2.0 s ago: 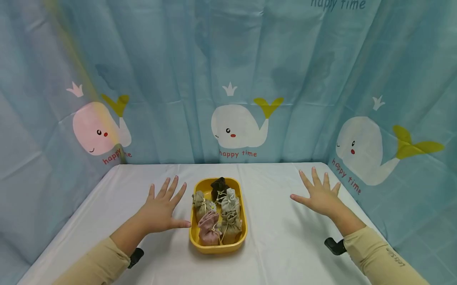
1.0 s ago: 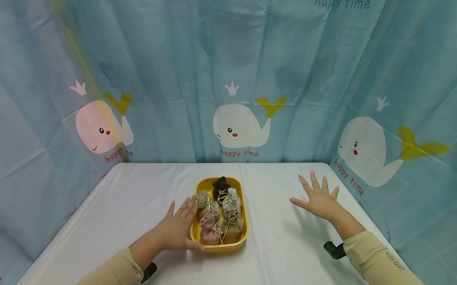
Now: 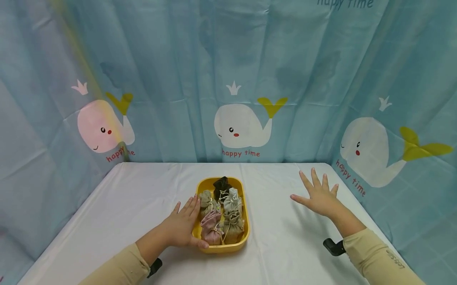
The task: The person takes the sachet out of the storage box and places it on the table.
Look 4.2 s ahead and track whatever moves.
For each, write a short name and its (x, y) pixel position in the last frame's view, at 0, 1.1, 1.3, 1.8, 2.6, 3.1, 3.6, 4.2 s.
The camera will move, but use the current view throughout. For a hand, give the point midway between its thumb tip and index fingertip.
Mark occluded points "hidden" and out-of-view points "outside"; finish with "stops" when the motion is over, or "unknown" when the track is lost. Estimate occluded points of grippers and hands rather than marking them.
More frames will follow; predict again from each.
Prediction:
right hand: (293, 184) (264, 181) (255, 185) (241, 195) (229, 212) (228, 220) (232, 221) (233, 223)

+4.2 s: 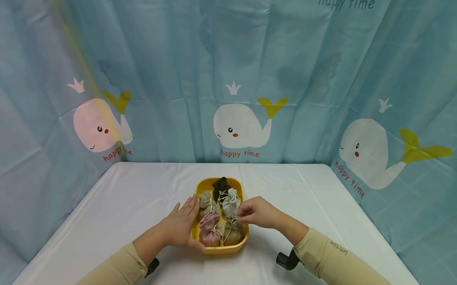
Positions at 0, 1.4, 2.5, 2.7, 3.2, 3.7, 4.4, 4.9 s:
khaki drawstring sachet: (232, 230) (237, 218) (261, 195) (265, 191) (273, 190) (274, 194) (274, 199) (273, 200)
right hand: (232, 224) (236, 208) (262, 184) (267, 180) (273, 179) (274, 183) stops

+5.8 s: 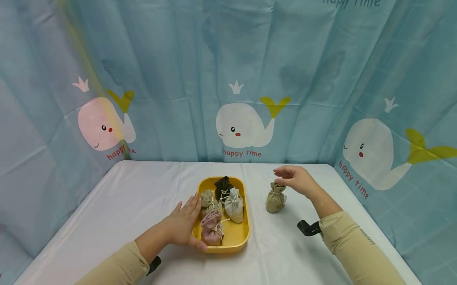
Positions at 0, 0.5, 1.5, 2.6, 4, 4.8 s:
pink drawstring sachet: (212, 230) (212, 230) (212, 230) (212, 230) (216, 226) (224, 213)
right hand: (270, 177) (256, 179) (228, 195) (207, 220) (212, 211) (224, 198)

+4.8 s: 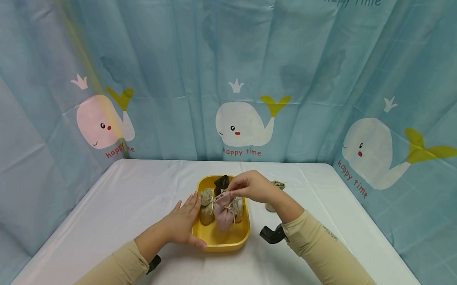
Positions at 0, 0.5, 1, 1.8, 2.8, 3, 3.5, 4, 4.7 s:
pink drawstring sachet: (224, 212) (237, 205) (254, 199) (268, 207) (270, 219) stops
right hand: (224, 196) (241, 187) (256, 181) (269, 191) (273, 205) (273, 204) (275, 200) (271, 190) (253, 190)

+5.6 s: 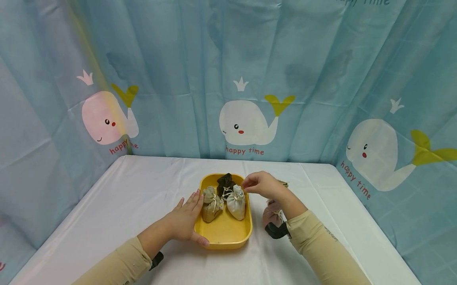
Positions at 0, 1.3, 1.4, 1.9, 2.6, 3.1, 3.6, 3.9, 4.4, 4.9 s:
white drawstring sachet: (236, 203) (236, 203) (236, 203) (235, 205) (235, 206) (237, 204) (240, 198) (242, 195) (248, 189) (258, 180)
right hand: (238, 190) (233, 193) (233, 193) (233, 193) (233, 195) (237, 192) (240, 185) (243, 182) (250, 176) (262, 166)

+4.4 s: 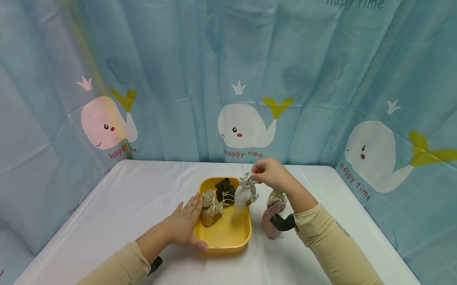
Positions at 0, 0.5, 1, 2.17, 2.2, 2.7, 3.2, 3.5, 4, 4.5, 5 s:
white drawstring sachet: (246, 192) (256, 182) (269, 175) (300, 170) (300, 170) (297, 181) (296, 186) (296, 190) stops
right hand: (248, 178) (260, 169) (275, 161) (308, 159) (308, 159) (304, 170) (301, 176) (301, 181) (301, 186) (302, 185) (304, 183)

